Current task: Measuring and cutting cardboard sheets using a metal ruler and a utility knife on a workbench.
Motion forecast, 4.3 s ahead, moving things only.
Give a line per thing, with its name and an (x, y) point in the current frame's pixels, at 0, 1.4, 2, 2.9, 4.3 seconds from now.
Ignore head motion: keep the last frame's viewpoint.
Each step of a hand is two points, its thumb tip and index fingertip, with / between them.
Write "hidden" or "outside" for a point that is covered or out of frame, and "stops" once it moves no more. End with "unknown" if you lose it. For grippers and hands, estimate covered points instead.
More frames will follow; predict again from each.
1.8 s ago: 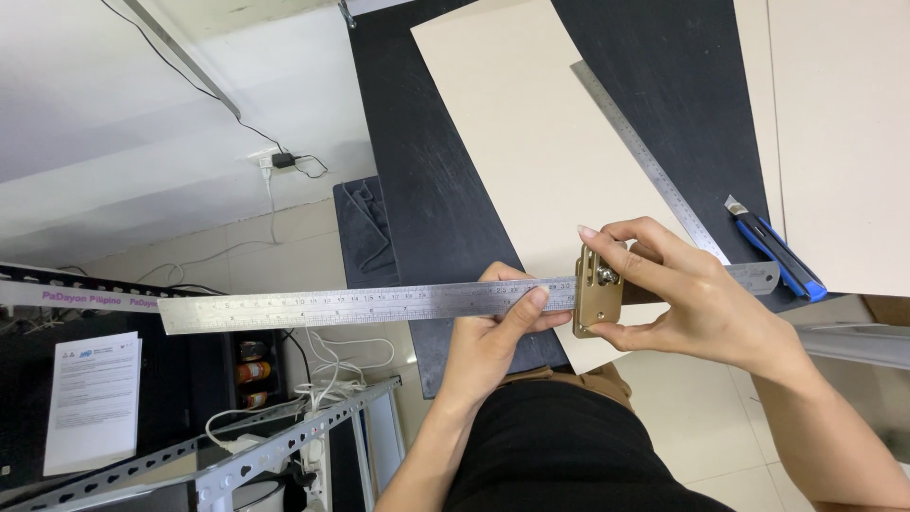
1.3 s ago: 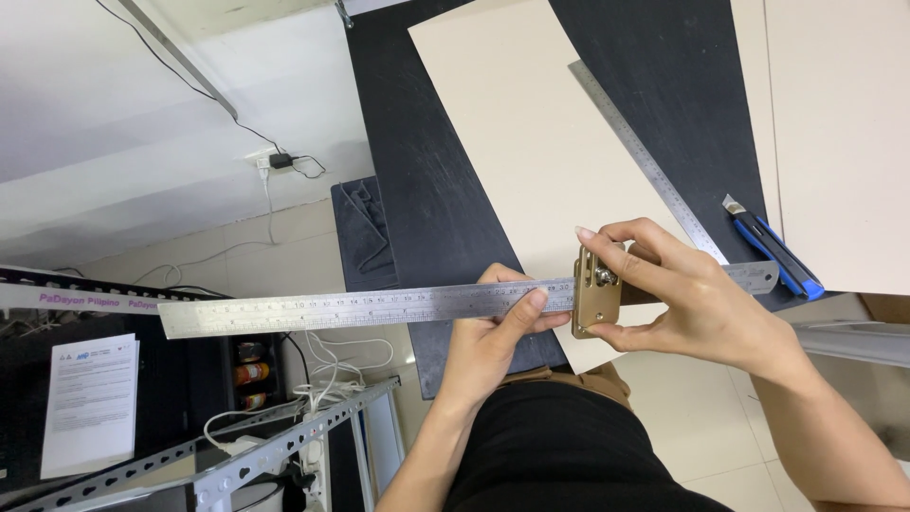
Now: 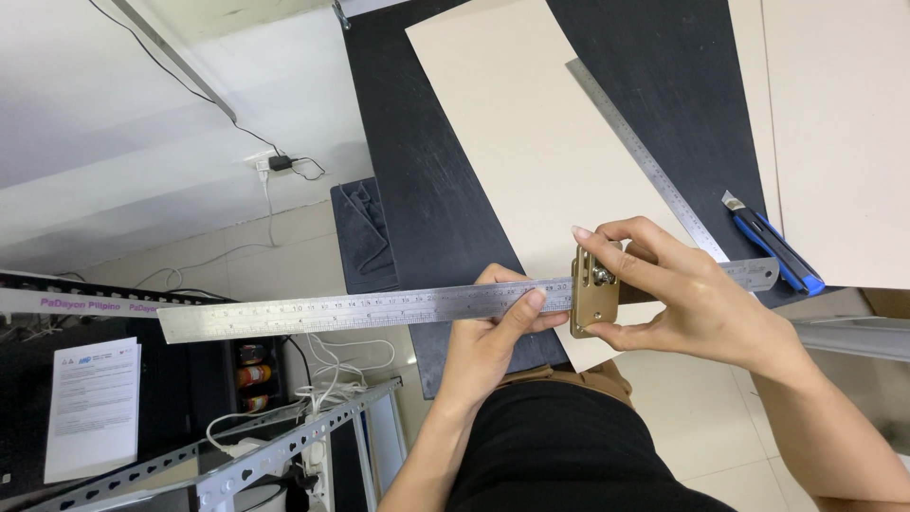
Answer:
left hand: (539, 296)/(537, 300) (541, 297)/(538, 299) (541, 296)/(539, 300) (581, 308)/(530, 291) (575, 283)/(527, 274)
right hand: (590, 330)/(576, 240) (592, 333)/(576, 241) (593, 334)/(577, 242) (584, 320)/(568, 230) (559, 254)/(589, 251)

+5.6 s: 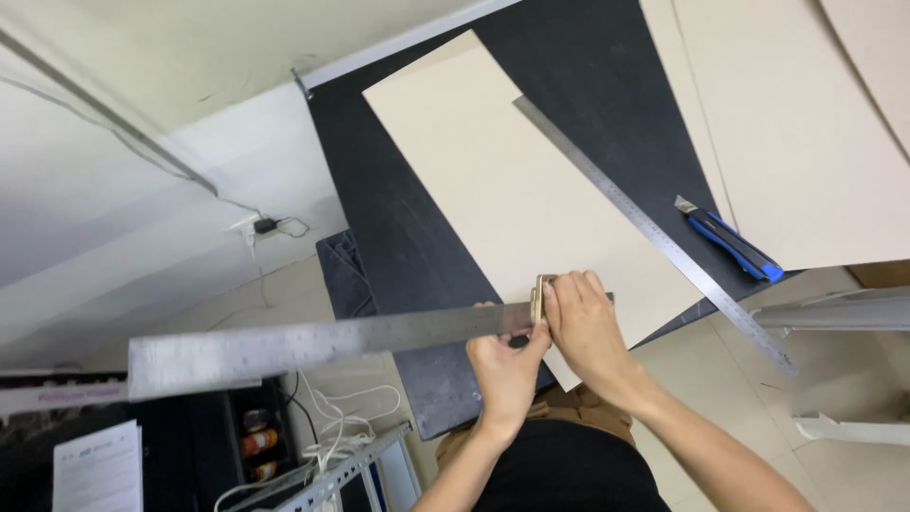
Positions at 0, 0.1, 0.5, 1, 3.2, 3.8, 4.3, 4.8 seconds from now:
steel ruler with brass stop: (448, 327) (451, 332) (470, 348) (415, 296) (342, 308) (347, 295) stops
blue and black utility knife: (729, 240) (729, 240) (729, 240) (729, 240) hidden (618, 280) (614, 281) (584, 277)
long beige cardboard sheet: (519, 199) (519, 199) (519, 199) (515, 205) (563, 297) (543, 307) (526, 309) (521, 307)
left hand: (544, 320)/(534, 315) (551, 321)/(541, 319) (576, 335)/(564, 338) (471, 319)/(429, 292) (309, 329)/(308, 319) (313, 312)/(328, 282) (324, 306)/(333, 292) (328, 307)/(338, 294)
right hand: (547, 289)/(555, 306) (556, 290)/(563, 313) (584, 301)/(581, 335) (643, 317)/(658, 331) (702, 275)/(704, 265) (603, 292)/(607, 286) (598, 292)/(601, 290) (573, 295)/(589, 284)

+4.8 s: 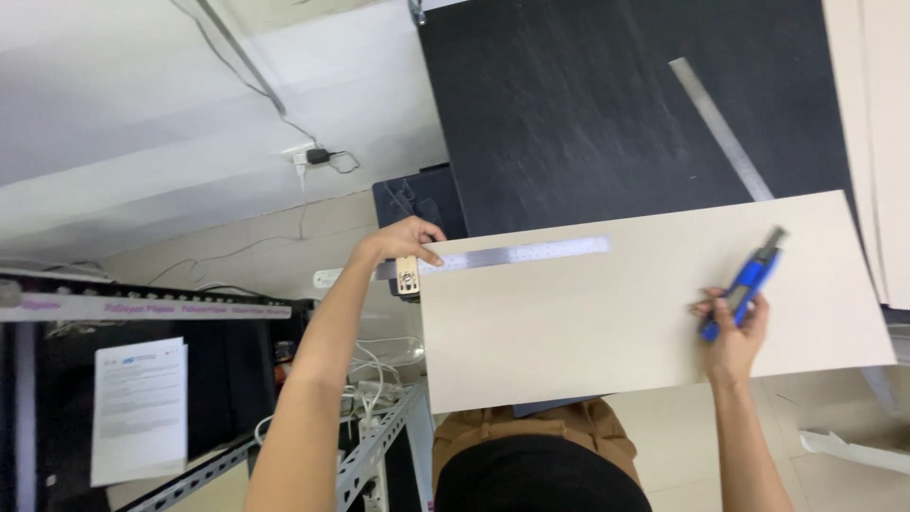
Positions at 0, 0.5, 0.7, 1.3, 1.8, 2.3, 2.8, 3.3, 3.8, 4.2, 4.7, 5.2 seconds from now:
steel ruler with brass stop: (465, 260) (461, 261) (458, 261) (457, 259) (445, 256) (456, 270) (460, 333) (444, 313) (445, 322) (442, 330) stops
blue and black utility knife: (744, 284) (633, 274) (636, 271) (685, 285) (733, 284) (744, 290) (771, 384) (678, 313) (645, 274) (648, 279) (616, 346) (725, 364)
long beige cardboard sheet: (647, 300) (643, 307) (643, 307) (643, 307) (627, 295) (638, 291) (636, 292) (617, 278) (613, 257) (609, 254) (601, 257) (601, 257)
left hand: (440, 266)/(447, 252) (449, 265)/(446, 256) (450, 264)/(443, 257) (450, 260)/(439, 257) (440, 260)/(435, 233) (437, 273)/(388, 219) (431, 339)/(417, 282) (419, 311)/(400, 278) (425, 320)/(398, 263) (424, 331)/(398, 281) (426, 326)/(402, 294) (428, 337)/(417, 299)
right hand: (715, 300)/(738, 291) (645, 307)/(642, 273) (645, 301)/(639, 267) (680, 311)/(690, 282) (705, 302)/(725, 292) (713, 305)/(728, 300) (735, 367)/(759, 377) (653, 331)/(675, 332) (636, 302)/(669, 278) (635, 312)/(660, 289) (621, 385)/(618, 347) (669, 364)/(684, 363)

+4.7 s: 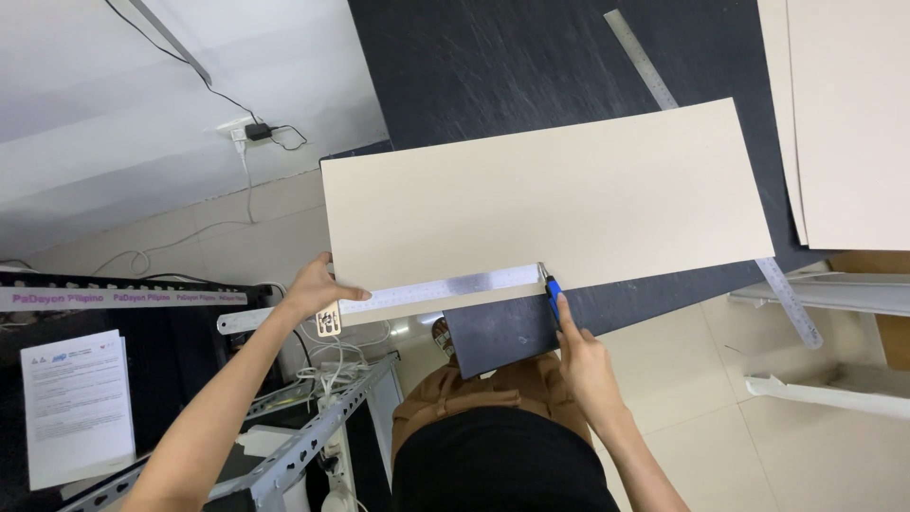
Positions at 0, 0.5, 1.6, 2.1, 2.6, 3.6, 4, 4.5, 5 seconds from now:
steel ruler with brass stop: (384, 297) (384, 300) (356, 277) (414, 208) (430, 187) (428, 190) (430, 191) (458, 295) (457, 299)
blue and black utility knife: (555, 297) (656, 306) outside (574, 106) (670, 175) (597, 168) (635, 197) (660, 214) (628, 296)
long beige cardboard sheet: (540, 210) (540, 210) (790, 125) (638, 201) (621, 205) stops
left hand: (368, 292)/(344, 263) (368, 302)/(358, 266) (323, 277)/(323, 257) (371, 228)/(359, 223) (405, 192)/(389, 163) (411, 190)/(397, 186) (413, 189)/(400, 182) (442, 291)/(410, 259) (442, 295)/(410, 272)
right hand: (564, 336)/(560, 299) (608, 312)/(622, 310) (895, 86)/outside (587, 125)/(586, 112) (657, 176)/(658, 177) (608, 195)/(600, 161) (634, 204)/(640, 176) (654, 225)/(680, 198) (641, 330)/(636, 295)

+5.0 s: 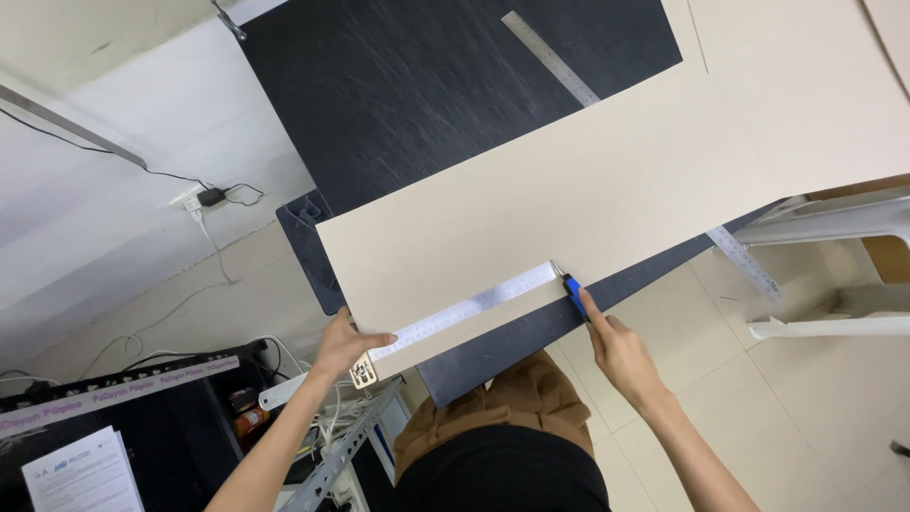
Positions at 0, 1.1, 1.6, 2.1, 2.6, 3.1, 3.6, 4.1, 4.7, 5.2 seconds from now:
steel ruler with brass stop: (412, 334) hidden hidden (397, 217) (315, 307) (379, 301) (379, 269) (375, 256) (370, 258) (387, 284)
blue and black utility knife: (574, 296) (690, 147) (842, 181) (854, 170) (822, 114) (712, 73) (712, 102) (582, 164) (525, 201) (583, 211)
long beige cardboard sheet: (537, 215) (491, 164) (451, 56) stops
long beige cardboard sheet: (793, 71) (793, 71) (798, 17) (800, 8) (595, 198) (548, 213) (559, 218) (538, 210) stops
right hand: (593, 326)/(582, 293) (658, 158)/(667, 151) (801, 173)/(818, 180) (817, 164)/(852, 159) (793, 143)/(788, 117) (706, 104)/(712, 95) (691, 108)/(706, 102) (577, 188)/(589, 150) (539, 222)/(520, 192) (581, 215)/(592, 182)

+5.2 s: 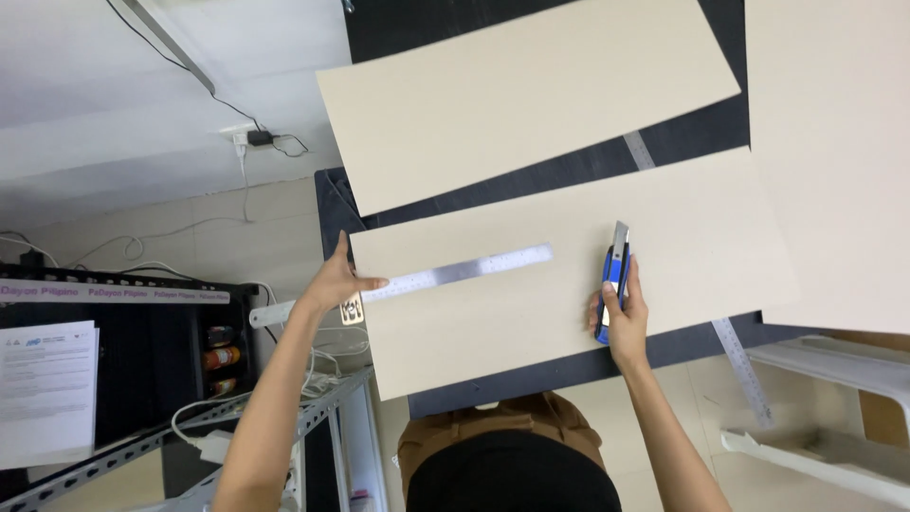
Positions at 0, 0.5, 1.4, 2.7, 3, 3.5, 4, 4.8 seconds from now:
steel ruler with brass stop: (404, 284) (426, 359) (416, 361) (323, 269) (339, 259) (389, 267) stops
blue and black utility knife: (613, 282) (613, 291) (672, 365) (854, 123) (540, 184) (596, 241) (561, 248) (587, 291)
long beige cardboard sheet: (569, 267) (569, 267) (569, 267) (728, 201) (599, 288) (573, 285) (563, 288) (563, 288)
left hand: (389, 285)/(346, 236) (410, 355)/(364, 305) (406, 363)/(379, 325) (296, 296)/(268, 283) (310, 286)/(281, 256) (366, 269)/(346, 228) (376, 271)/(369, 260) (373, 273)/(362, 258)
right hand: (609, 285)/(630, 257) (612, 298)/(628, 270) (641, 368)/(651, 358) (789, 184)/(808, 146) (549, 217)/(540, 195) (583, 241)/(587, 239) (558, 270)/(566, 229) (582, 294)/(587, 260)

